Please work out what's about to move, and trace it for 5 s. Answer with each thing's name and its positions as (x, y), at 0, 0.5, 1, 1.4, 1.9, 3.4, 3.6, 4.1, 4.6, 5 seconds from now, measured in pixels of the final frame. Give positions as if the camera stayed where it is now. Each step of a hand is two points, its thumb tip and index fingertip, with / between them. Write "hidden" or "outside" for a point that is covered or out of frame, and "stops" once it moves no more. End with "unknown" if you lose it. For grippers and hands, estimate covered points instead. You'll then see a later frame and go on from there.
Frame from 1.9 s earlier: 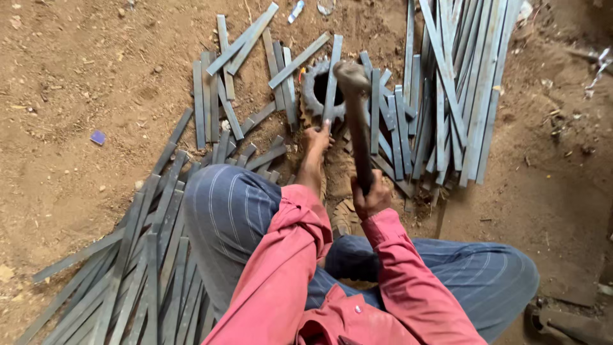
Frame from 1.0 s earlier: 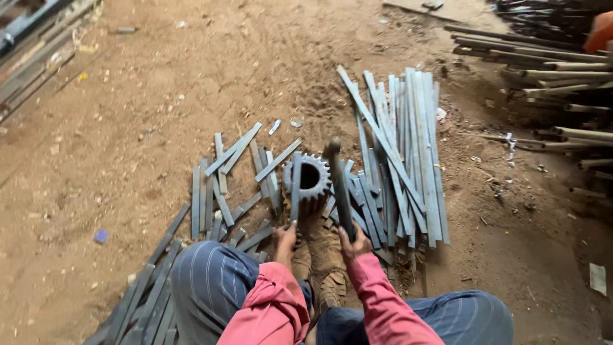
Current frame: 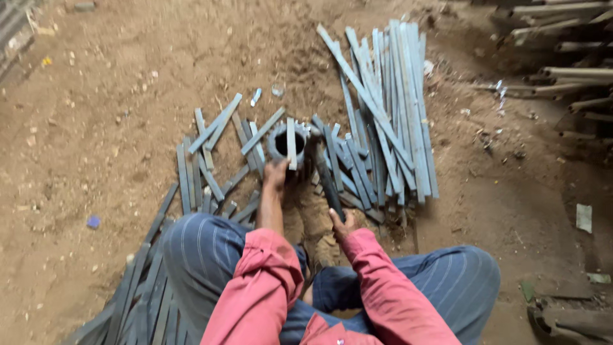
hammer: (326, 175) (325, 176) (324, 175) (341, 145) (332, 176) (330, 186) (328, 185) (331, 194) (322, 188) (322, 183)
short flat metal strip: (291, 144) (292, 132) (287, 144) (293, 144) (289, 153) (347, 138) stops
short flat metal strip: (209, 176) (209, 176) (209, 176) (209, 176) (209, 176) (202, 161) (201, 162) (203, 166) (217, 141) (287, 147)
left hand: (290, 159)/(294, 163) (290, 138)/(294, 143) (287, 173)/(282, 175) (288, 183)/(287, 187) (289, 180)/(286, 182) (209, 184)/(204, 186) (208, 179)/(210, 185) (205, 188)/(207, 195) (231, 159)/(234, 165) (282, 164)/(290, 173)
right hand: (331, 211)/(336, 212) (330, 212)/(332, 219) (325, 215)/(329, 223) (328, 195)/(331, 196) (336, 213)/(345, 214) (330, 223)/(339, 229) (329, 223)/(337, 231) (333, 229)/(340, 236) (325, 226)/(333, 232) (325, 218)/(334, 226)

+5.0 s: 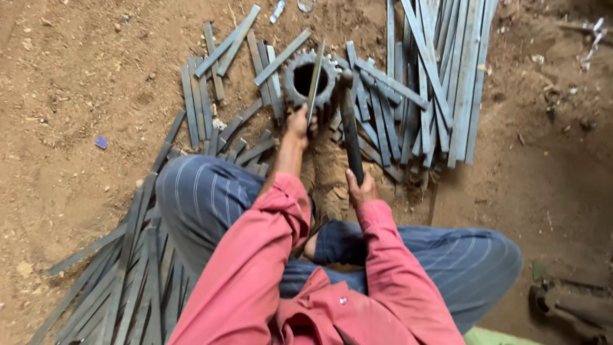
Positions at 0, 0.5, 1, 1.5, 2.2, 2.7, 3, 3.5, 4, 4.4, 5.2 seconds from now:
hammer: (351, 129) (350, 127) (347, 120) (339, 106) (347, 124) (346, 123) (347, 125) (347, 121) (349, 118) (349, 118) (334, 73)
short flat metal strip: (315, 84) (316, 67) (308, 72) (310, 67) (306, 25) (306, 81) (309, 85) (308, 80) (313, 65) (308, 71) (307, 78)
left hand: (307, 101)/(315, 113) (312, 72)/(322, 86) (308, 100)/(322, 112) (311, 107)/(320, 123) (312, 72)/(302, 80) (304, 71)/(313, 82) (307, 81)/(318, 83) (306, 89)/(320, 95) (306, 67)/(319, 81) (305, 74)/(325, 83) (304, 102)/(319, 119)
right hand: (348, 170)/(356, 179) (346, 169)/(355, 177) (345, 171)/(355, 174) (344, 158)/(352, 157) (347, 171)/(357, 165) (345, 169)/(356, 167) (344, 170)/(357, 168) (346, 168)/(356, 169) (345, 164)/(359, 164) (346, 166)/(357, 167) (345, 127)/(350, 127)

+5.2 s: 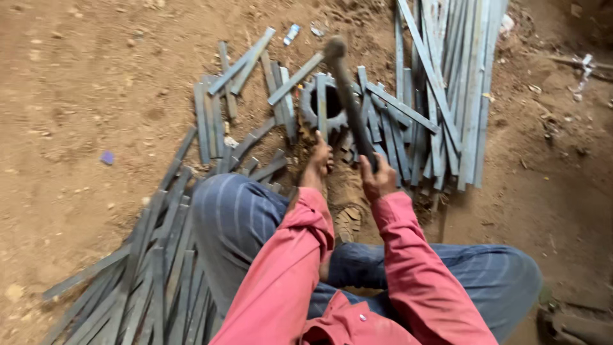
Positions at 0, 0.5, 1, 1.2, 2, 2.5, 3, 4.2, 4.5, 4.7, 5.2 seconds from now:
hammer: (351, 105) (374, 141) (381, 138) (364, 146) (354, 158) (350, 162) (345, 151) (355, 149) (353, 145) (372, 117) (355, 103)
short flat metal strip: (322, 108) (319, 104) (308, 77) (284, 73) (327, 110) (283, 67) (305, 112) (326, 97) (314, 105) (312, 106) (309, 111)
left hand: (314, 129)/(328, 146) (325, 118)/(320, 128) (320, 95)/(325, 114) (304, 92)/(312, 105) (327, 99)/(314, 102) (281, 51)/(274, 71) (297, 126)/(303, 128) (328, 103)/(328, 121) (315, 135)/(307, 149) (307, 137)/(305, 149) (309, 139)/(304, 151)
right hand: (362, 157)/(364, 156) (375, 180)/(382, 179) (380, 183)/(385, 178) (372, 186)/(376, 184) (361, 195)/(361, 195) (353, 197)/(353, 201) (349, 193)/(348, 199) (352, 190)/(350, 199) (348, 191)/(353, 196) (358, 181)/(363, 177) (354, 160)/(361, 158)

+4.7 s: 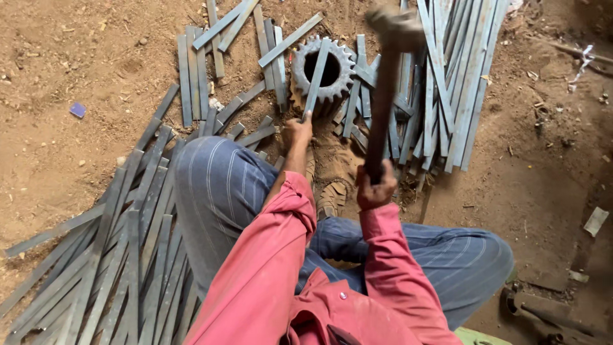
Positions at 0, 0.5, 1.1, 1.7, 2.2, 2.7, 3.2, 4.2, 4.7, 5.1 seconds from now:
hammer: (383, 96) (366, 79) (361, 117) (356, 120) (361, 122) (358, 130) (350, 134) (356, 119) (353, 116) (360, 127)
short flat metal strip: (316, 79) (312, 85) (323, 56) (319, 64) (406, 88) stops
short flat metal strip: (274, 61) (274, 61) (274, 61) (274, 61) (274, 61) (280, 54) (278, 65) (323, 65) (323, 60) (311, 72)
left hand: (309, 112)/(305, 126) (310, 114)/(304, 128) (317, 62)/(329, 80) (318, 76)/(327, 87) (351, 63)/(345, 82) (275, 92)/(274, 96) (286, 65)/(293, 73) (319, 77)/(325, 90) (319, 79)/(326, 87) (307, 108)/(296, 111)
right hand: (362, 164)/(367, 160) (360, 141)/(366, 139) (357, 169)/(365, 167) (353, 168)/(358, 170) (355, 169)/(359, 172) (353, 178)/(360, 182) (348, 176)/(356, 176) (348, 161)/(349, 167) (347, 166)/(351, 163) (350, 171)/(354, 174)

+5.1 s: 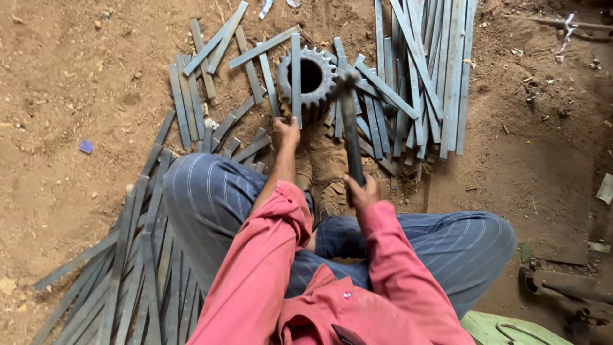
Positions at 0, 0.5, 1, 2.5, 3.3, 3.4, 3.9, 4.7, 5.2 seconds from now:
hammer: (350, 129) (360, 167) (361, 164) (359, 161) (358, 164) (360, 166) (360, 132) (353, 31) (312, 67)
short flat metal strip: (296, 81) (335, 78) (335, 74) (316, 85) (318, 67) (317, 78) (289, 77) (290, 85) (289, 91)
left hand: (297, 117)/(287, 121) (308, 110)/(289, 87) (311, 99)/(296, 79) (309, 96)/(315, 107) (315, 71)/(328, 83) (313, 82)/(324, 94) (293, 103)/(300, 115) (293, 111)/(301, 126) (293, 117)/(300, 135)
right hand: (345, 175)/(350, 177) (355, 199)/(362, 210) (355, 193)/(363, 207) (351, 192)/(361, 203) (354, 198)/(362, 206) (354, 202)/(361, 207) (345, 184)/(351, 179) (337, 103)/(340, 96) (324, 130)/(332, 120)

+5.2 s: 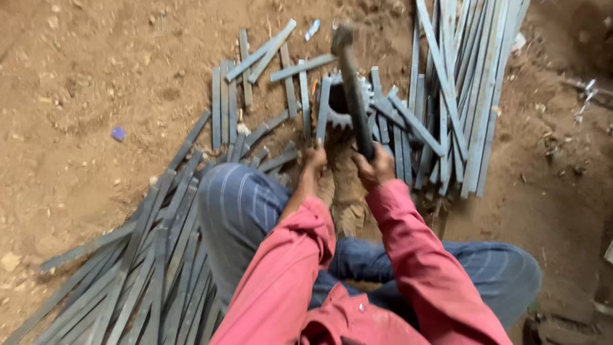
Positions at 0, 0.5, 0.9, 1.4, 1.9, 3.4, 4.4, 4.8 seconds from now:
hammer: (354, 94) (358, 77) (371, 152) (366, 154) (366, 152) (350, 94) (399, 58) (375, 149)
short flat metal strip: (323, 112) (323, 113) (321, 104) (334, 78) (333, 99) (322, 92) (323, 112) (319, 114)
left hand: (320, 136)/(324, 154) (320, 136)/(322, 155) (323, 126)/(320, 138) (312, 92)/(337, 99) (327, 101)/(339, 117) (319, 124)/(321, 128) (320, 142)/(321, 152) (322, 139)/(322, 148)
right hand: (357, 155)/(366, 146) (350, 137)/(364, 129) (364, 195)/(372, 192) (360, 197)/(368, 195) (359, 197)/(367, 198) (356, 157)/(358, 158) (374, 138)/(374, 135) (372, 187)/(381, 179)

